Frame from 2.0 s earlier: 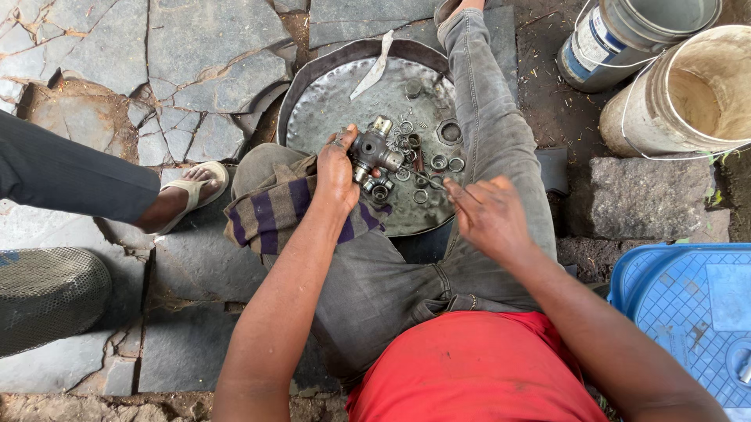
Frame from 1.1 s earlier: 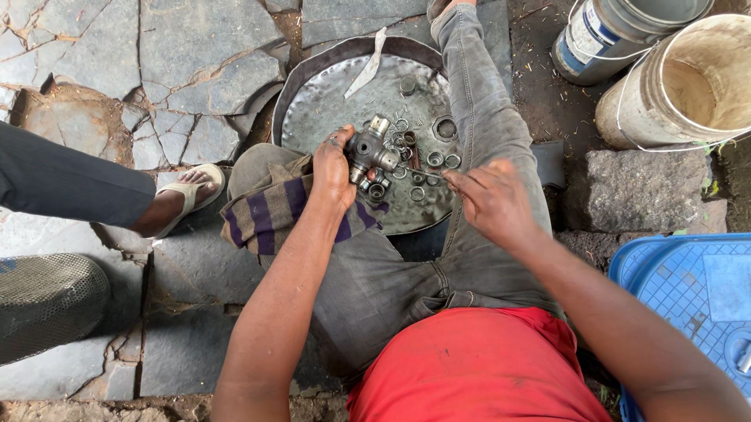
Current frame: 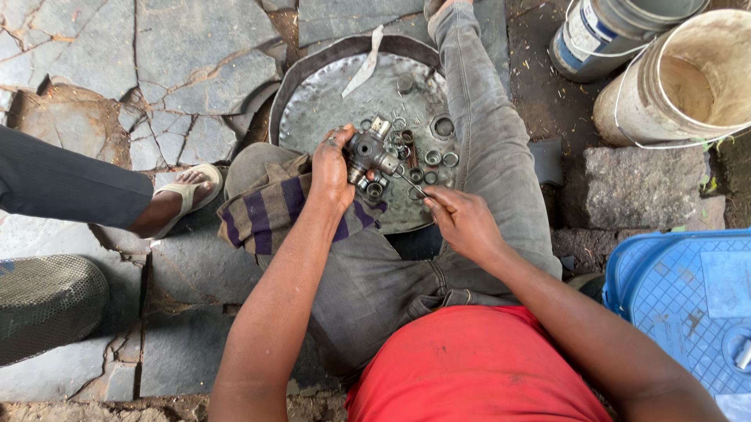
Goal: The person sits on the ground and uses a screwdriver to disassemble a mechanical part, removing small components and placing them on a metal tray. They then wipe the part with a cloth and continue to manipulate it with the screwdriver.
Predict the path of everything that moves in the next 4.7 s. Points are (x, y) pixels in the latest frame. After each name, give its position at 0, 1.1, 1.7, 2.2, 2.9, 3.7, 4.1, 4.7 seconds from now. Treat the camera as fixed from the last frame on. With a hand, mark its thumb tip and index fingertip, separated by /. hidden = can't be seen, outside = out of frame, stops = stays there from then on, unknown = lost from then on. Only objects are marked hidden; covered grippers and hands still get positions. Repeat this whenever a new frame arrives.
metal universal joint cross: (367, 150) (379, 160) (374, 155) (379, 164) (375, 160) (376, 163) (373, 160) (345, 161)
thin metal screwdriver: (421, 191) (388, 160) (414, 167) (379, 147) (413, 173) (391, 168) (438, 181) (498, 143)
left hand: (346, 127)/(354, 133) (374, 130)/(368, 136) (362, 127)/(360, 133) (375, 144)/(371, 138) (367, 132)/(363, 137) (367, 131)/(365, 140) (360, 133)/(360, 139) (328, 135)/(327, 139)
right hand: (426, 201)/(425, 188) (407, 183)/(398, 160) (427, 184)/(422, 165) (399, 173)/(387, 148) (420, 183)/(417, 166) (401, 187)/(400, 173) (440, 193)/(434, 184) (518, 167)/(518, 155)

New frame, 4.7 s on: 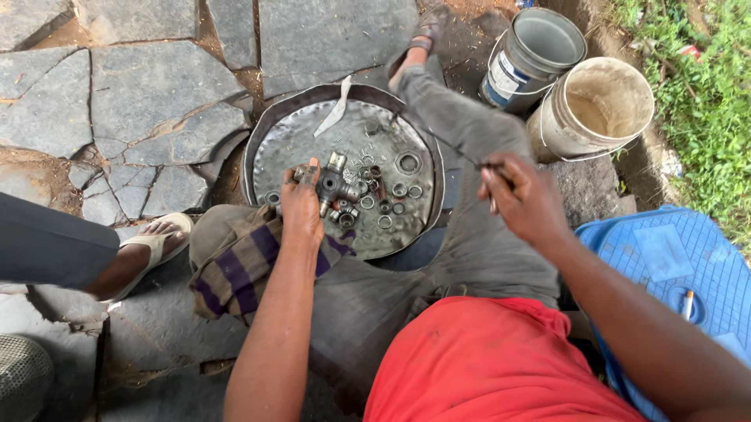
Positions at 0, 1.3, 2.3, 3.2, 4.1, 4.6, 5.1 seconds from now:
metal universal joint cross: (330, 184) (193, 173) (242, 154) (306, 195) (338, 158) (352, 135) (327, 127)
thin metal screwdriver: (467, 157) (343, 199) hidden (427, 165) (379, 129) (394, 111) (417, 84)
purple and khaki striped cloth: (249, 263) (249, 263) hidden (405, 180) (347, 209) stops
left hand: (313, 161)/(311, 166) (135, 166)/(166, 158) (194, 137)/(200, 130) (286, 176)/(294, 180) (319, 147)/(333, 147) (326, 124)/(357, 131) (297, 107)/(333, 126)
right hand: (486, 175)/(484, 166) (347, 205)/(341, 209) unknown

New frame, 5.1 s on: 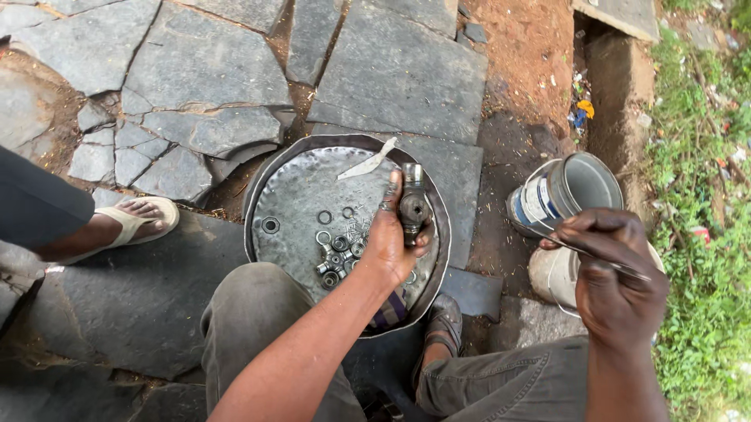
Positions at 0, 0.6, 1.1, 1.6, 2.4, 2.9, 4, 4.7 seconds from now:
thin metal screwdriver: (587, 252) (493, 251) (476, 247) (470, 236) (481, 221) (442, 230) (486, 234) (495, 249)
left hand: (392, 174)/(419, 206) (410, 185)/(400, 188) (420, 190)/(403, 193) (409, 187)/(388, 189) (412, 187)/(389, 190) (448, 213)/(405, 188) (434, 203)/(400, 184) (407, 184)/(394, 189)
right hand: (592, 257)/(574, 236) (508, 258)/(502, 249) (482, 253)/(468, 242) (486, 235)/(469, 239) (520, 232)/(503, 229) (461, 267)/(450, 249) (509, 248)/(493, 237) (511, 264)/(502, 252)

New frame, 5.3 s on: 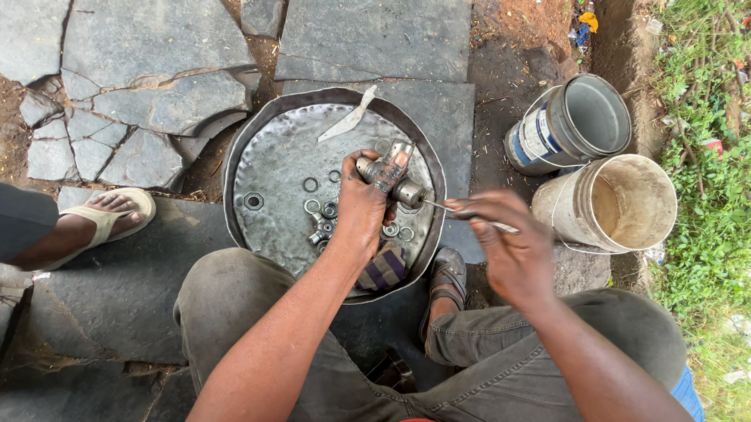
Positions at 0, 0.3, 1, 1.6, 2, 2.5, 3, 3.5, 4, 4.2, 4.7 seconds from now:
metal universal joint cross: (391, 179) (396, 186) (396, 180) (407, 188) (411, 194) (411, 196) (408, 191) (346, 160) (423, 207) (433, 212) (404, 206)
thin metal screwdriver: (467, 216) (450, 225) (445, 228) (444, 230) (443, 231) (438, 234) (434, 237) (460, 206) (471, 194) (475, 189) (487, 176)
left hand: (403, 159)/(379, 157) (410, 167)/(383, 163) (413, 172)/(377, 149) (435, 194)/(389, 163) (440, 192)/(395, 164) (442, 197)/(395, 153) (434, 191)/(375, 130) (333, 137)/(332, 145) (418, 190)/(405, 192) (428, 203)/(411, 200) (388, 172)/(408, 185)
right hand: (468, 222)/(457, 211) (436, 228)/(429, 214) (458, 225)/(442, 224) (444, 238)/(445, 228) (445, 244)/(443, 249) (440, 241)/(441, 252) (441, 236)/(437, 250) (488, 235)/(475, 240) (473, 205)/(458, 213) (488, 195)/(473, 204) (498, 199)/(484, 187)

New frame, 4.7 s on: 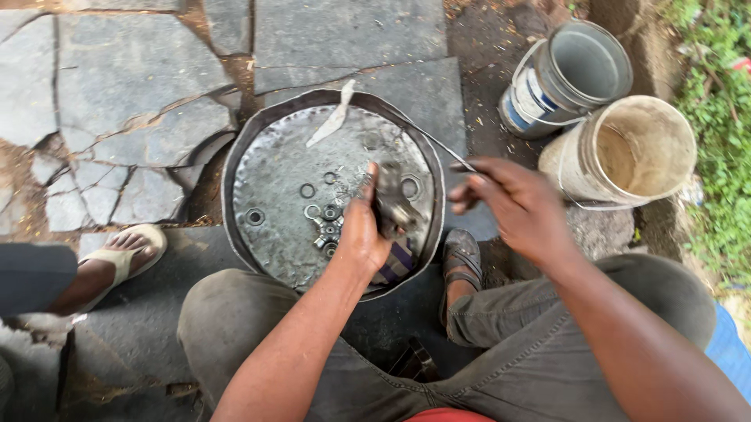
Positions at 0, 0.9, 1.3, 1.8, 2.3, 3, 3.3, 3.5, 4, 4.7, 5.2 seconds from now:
metal universal joint cross: (391, 202) (353, 181) (359, 183) (371, 186) (378, 189) (412, 198) (413, 212) (421, 217) (421, 216) (409, 203) (415, 210)
thin metal screwdriver: (460, 159) (441, 209) (433, 209) (436, 216) (445, 199) hidden hidden hidden hidden (457, 263) (450, 257)
left hand: (368, 171)/(392, 179) (324, 162)/(339, 167) (334, 159)/(339, 166) (349, 162)/(349, 166) (358, 165)/(359, 167) (398, 192)/(401, 170) (394, 197)/(402, 183) (393, 204)/(403, 187) (390, 200)/(399, 182) (382, 181)/(395, 167) (394, 189)/(397, 172)
right hand: (475, 180)/(459, 171) (469, 224)/(454, 206) (448, 222)/(442, 208) (443, 233)/(440, 220) (448, 215)/(447, 199) (434, 221)/(427, 200) (445, 228)/(431, 245) (455, 225)/(431, 255) (455, 221)/(434, 262) (436, 249)/(420, 248) (436, 229)/(421, 254)

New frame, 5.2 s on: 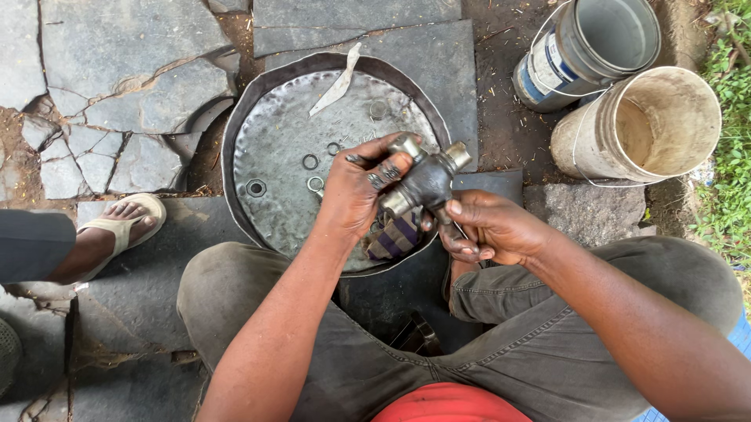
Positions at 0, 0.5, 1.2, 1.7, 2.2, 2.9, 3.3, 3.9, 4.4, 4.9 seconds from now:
metal universal joint cross: (427, 182) (429, 183) (438, 194) (423, 187) (376, 159) (385, 164) (370, 157) (366, 157) (365, 153) (362, 152)
thin metal screwdriver: (462, 232) (469, 238) (478, 247) (455, 216) (433, 185) (445, 178) (438, 179) stops
left hand: (406, 158)/(410, 140) (424, 165)/(406, 164) (415, 162)/(427, 159) (411, 160)/(428, 159) (348, 134)/(389, 136) (360, 140)/(394, 143) (342, 134)/(369, 138) (341, 136)/(372, 140) (339, 134)/(368, 134) (337, 133)/(362, 132)
right hand: (449, 202)/(432, 228) (432, 218)/(441, 204) (460, 202)/(461, 240) (440, 202)/(431, 228) (444, 211)/(447, 185) (477, 200)/(457, 178) (451, 192)/(455, 184) (461, 193)/(448, 171) (449, 186)/(461, 180) (446, 191)/(457, 181)

